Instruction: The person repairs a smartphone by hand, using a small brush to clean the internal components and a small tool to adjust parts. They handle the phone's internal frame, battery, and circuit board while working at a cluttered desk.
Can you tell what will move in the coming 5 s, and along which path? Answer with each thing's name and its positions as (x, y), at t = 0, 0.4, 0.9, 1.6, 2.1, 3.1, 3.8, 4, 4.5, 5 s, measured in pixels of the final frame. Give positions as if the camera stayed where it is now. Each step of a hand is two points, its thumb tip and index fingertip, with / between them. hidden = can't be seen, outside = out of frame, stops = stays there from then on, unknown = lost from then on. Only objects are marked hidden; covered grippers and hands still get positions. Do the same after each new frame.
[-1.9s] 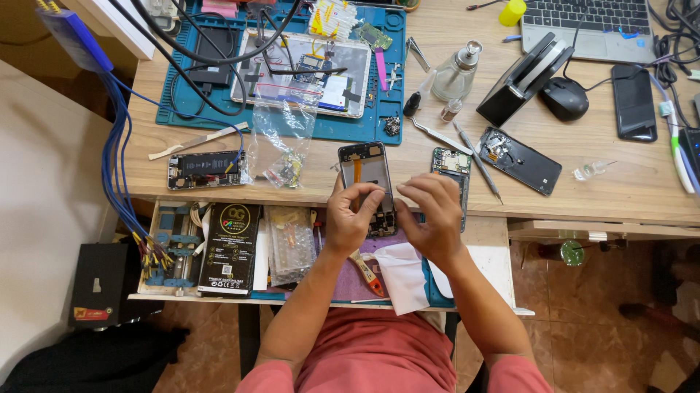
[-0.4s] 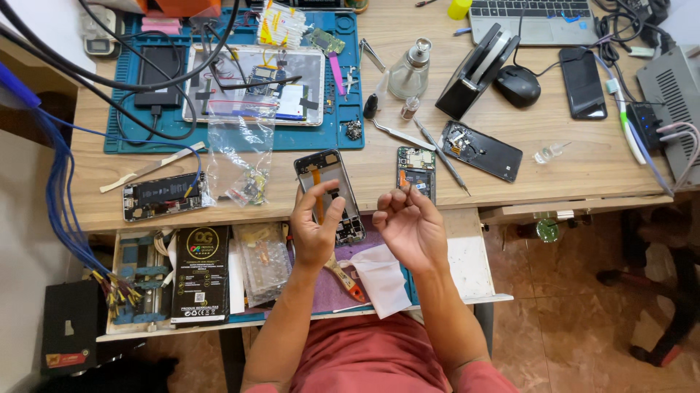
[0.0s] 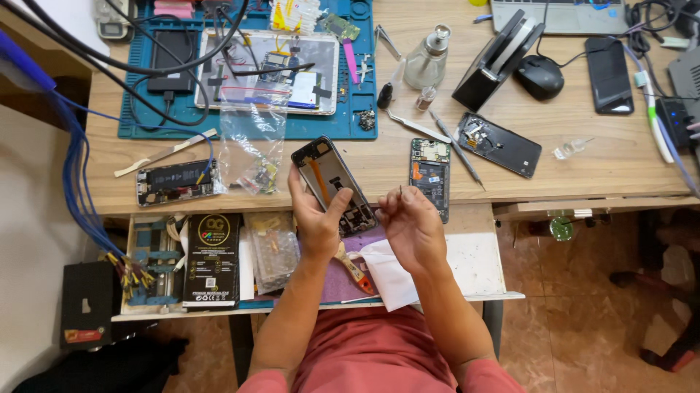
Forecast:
phone frame with orange flex cable: (334, 187) (324, 194) (319, 196) (318, 194) (319, 193) (320, 190) (325, 188) stops
left hand: (347, 191)/(302, 159) (341, 199)/(317, 181) (340, 199)/(316, 180) (339, 197)/(314, 180) (340, 198)/(315, 180) (338, 192)/(316, 176) (341, 189)/(320, 167) stops
right hand: (405, 195)/(403, 198) (374, 213)/(374, 215) (363, 215)/(363, 217) (362, 213)/(362, 211) (361, 213)/(360, 206) (360, 213)/(366, 196) (366, 205)/(362, 197) (366, 205)/(362, 197) (369, 204)/(366, 195) (370, 204)/(368, 192)

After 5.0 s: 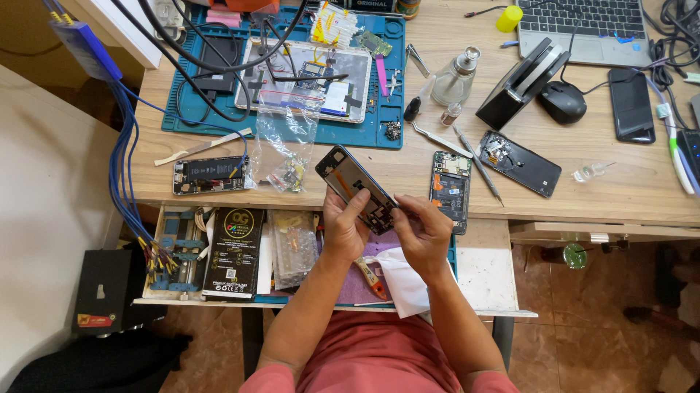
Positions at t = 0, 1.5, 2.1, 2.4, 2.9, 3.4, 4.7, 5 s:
phone frame with orange flex cable: (357, 189) (403, 252) (348, 200) (335, 195) (339, 196) (348, 199) (378, 191) (380, 188)
left hand: (371, 191)/(353, 171) (406, 230)/(429, 229) (345, 182)/(363, 172) (330, 176)/(341, 169) (336, 178)/(350, 169) (346, 181)/(364, 172) (374, 196)/(376, 181) (375, 191)/(383, 176)
right hand: (397, 208)/(396, 195) (429, 214)/(420, 212) (400, 172)/(392, 164) (381, 164)/(376, 157) (378, 179)/(375, 173) (384, 205)/(379, 207) (432, 191)/(434, 188) (436, 193)/(438, 190)

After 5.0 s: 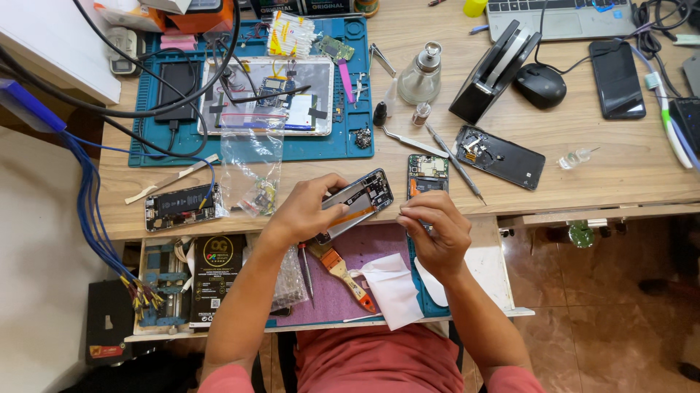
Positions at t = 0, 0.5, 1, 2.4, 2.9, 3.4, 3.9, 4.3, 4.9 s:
phone frame with orange flex cable: (350, 206) (355, 206) (355, 222) (348, 218) (324, 215) (313, 252) (319, 255) (321, 253) (326, 260)
left hand: (345, 211)/(352, 193) (348, 208)/(357, 194) (352, 227)/(363, 215) (340, 220)/(350, 207) (318, 219)/(324, 203) (304, 249)/(315, 233) (311, 252)/(322, 236) (314, 251)/(325, 234) (319, 258)/(330, 242)
right hand: (398, 215)/(400, 212) (404, 213)/(404, 208) (391, 213)/(392, 209) (392, 201)/(391, 199) (379, 196)/(379, 196) (363, 206)/(363, 207) (356, 210)/(357, 208) (357, 215)/(351, 213) (349, 240)/(347, 240)

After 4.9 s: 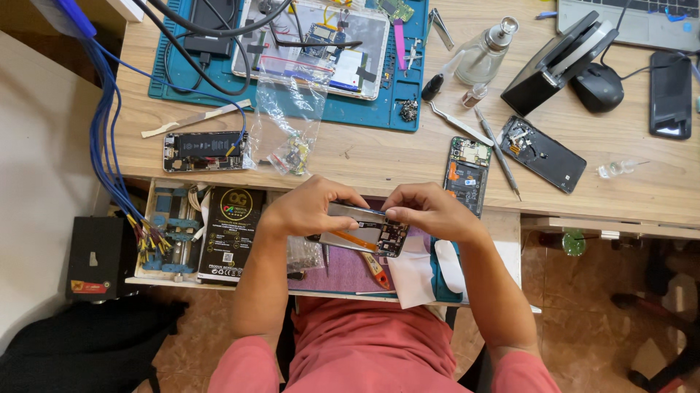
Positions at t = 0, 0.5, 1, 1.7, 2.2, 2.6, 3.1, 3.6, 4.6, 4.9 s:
left hand: (354, 226)/(367, 211) (356, 225)/(369, 214) (357, 223)/(366, 207) (361, 224)/(373, 207) (363, 225)/(375, 207) (362, 225)/(375, 207) (365, 228)/(377, 210) (367, 227)/(380, 210) (366, 217)/(374, 203) (364, 215)/(372, 202)
right hand: (386, 212)/(382, 212) (383, 211)/(386, 217) (389, 199)/(387, 214) (393, 230)/(386, 216) (395, 227)/(386, 214) (397, 228)/(391, 218) (396, 235)/(391, 223) (399, 231)/(394, 221) (390, 215)/(387, 214) (389, 208)/(387, 211)

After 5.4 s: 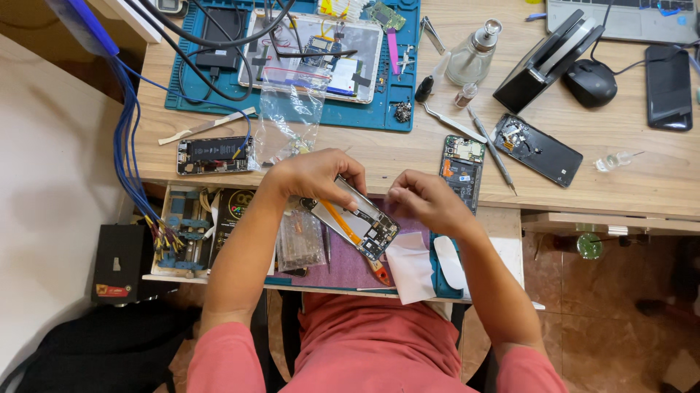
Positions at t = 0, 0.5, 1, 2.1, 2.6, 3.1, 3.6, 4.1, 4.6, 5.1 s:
phone frame with orange flex cable: (352, 218) (364, 245) (372, 243) (383, 234) (379, 229) (368, 226) (353, 231) (347, 234) (341, 241) (333, 247)
thin metal side button strip: hidden (344, 154) (344, 154) (344, 154) (344, 154) (344, 154) (344, 154) (344, 154) (339, 155) (337, 193)
tiny dark phone part: hidden hidden (388, 193) (386, 190) (389, 189) (398, 180) (387, 179) hidden hidden hidden
left hand: (357, 206)/(362, 194) (376, 208)/(377, 211) (382, 194)/(386, 201) (393, 194)/(394, 196) (382, 190)/(383, 192) (367, 188)/(366, 192) (344, 199)/(352, 199) (340, 203)/(347, 204) (336, 207)/(344, 210) (324, 206)/(335, 208)
right hand: (392, 190)/(390, 197) (395, 179)/(396, 185) (392, 193)/(385, 147) (393, 191)/(391, 138) (395, 192)/(394, 189) (404, 180)/(406, 178) (398, 182)/(400, 181) (377, 164)/(373, 160) (343, 172)/(343, 162) (338, 197)/(346, 198)

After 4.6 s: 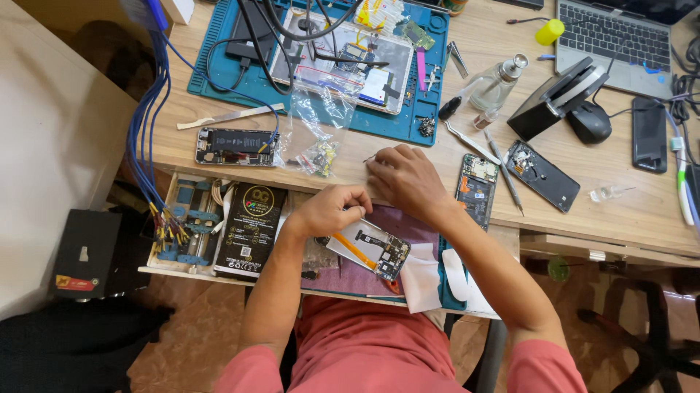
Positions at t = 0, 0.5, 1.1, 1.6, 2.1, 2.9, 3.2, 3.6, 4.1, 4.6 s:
phone frame with orange flex cable: (364, 245) (360, 249) (408, 176) (427, 177) (426, 191) stops
thin metal side button strip: (369, 159) (370, 196) (447, 180) (452, 188) hidden hidden hidden hidden hidden hidden
left hand: (361, 210)/(369, 214) (354, 207)/(365, 211) (392, 194)/(398, 169) (428, 195)/(424, 162) (427, 215)/(424, 157) (427, 211)/(424, 162) (429, 211)/(426, 160) (430, 213)/(427, 160) (427, 189)/(429, 160) (419, 180)/(430, 166)
right hand: (370, 177)/(371, 167) (370, 200)/(376, 202) (454, 180)/(454, 179) (459, 187)/(457, 188) (448, 178)/(444, 185) (438, 176)/(433, 182) (438, 176)/(433, 181) (435, 176)/(431, 180) (432, 176)/(428, 179) (434, 179)/(426, 173)

